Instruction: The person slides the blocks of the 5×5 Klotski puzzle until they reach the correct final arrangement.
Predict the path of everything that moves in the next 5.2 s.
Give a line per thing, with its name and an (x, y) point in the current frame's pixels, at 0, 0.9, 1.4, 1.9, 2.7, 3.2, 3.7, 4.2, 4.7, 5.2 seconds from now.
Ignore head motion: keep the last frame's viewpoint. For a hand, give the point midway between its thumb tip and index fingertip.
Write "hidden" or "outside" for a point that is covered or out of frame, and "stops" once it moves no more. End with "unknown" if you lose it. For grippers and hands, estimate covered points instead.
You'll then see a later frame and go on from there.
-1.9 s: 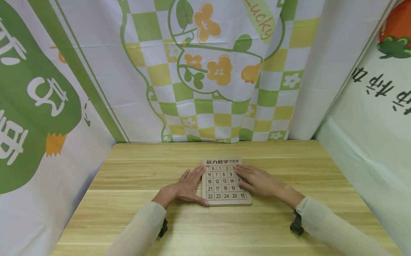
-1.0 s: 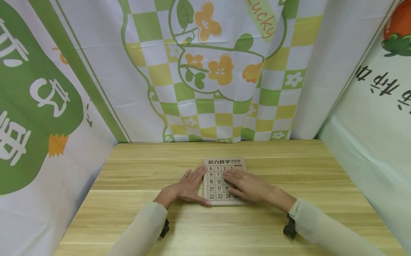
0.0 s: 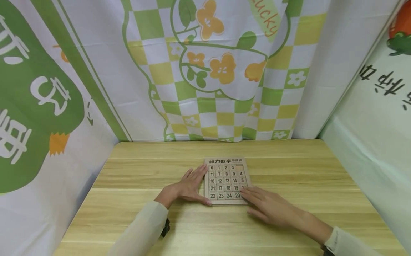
right hand: (246, 200) (248, 199) (247, 196) (244, 195) (223, 204) (220, 204) (230, 205) (231, 205) (226, 193) (220, 180)

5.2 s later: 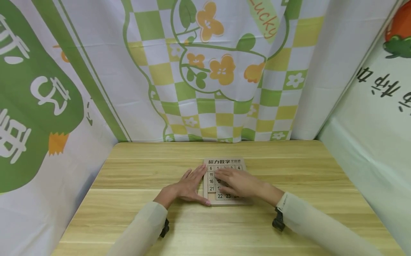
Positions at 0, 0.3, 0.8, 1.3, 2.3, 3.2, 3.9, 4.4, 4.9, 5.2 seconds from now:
right hand: (220, 180) (217, 177) (216, 181) (216, 188) (232, 177) (242, 174) (234, 174) (236, 174) (242, 180) (245, 187)

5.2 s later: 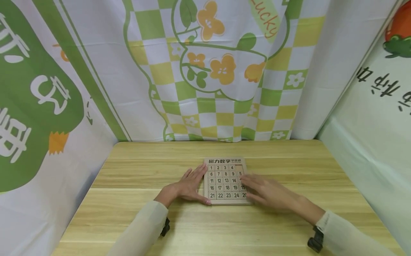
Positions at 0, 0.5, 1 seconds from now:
right hand: (246, 186) (248, 199) (250, 208)

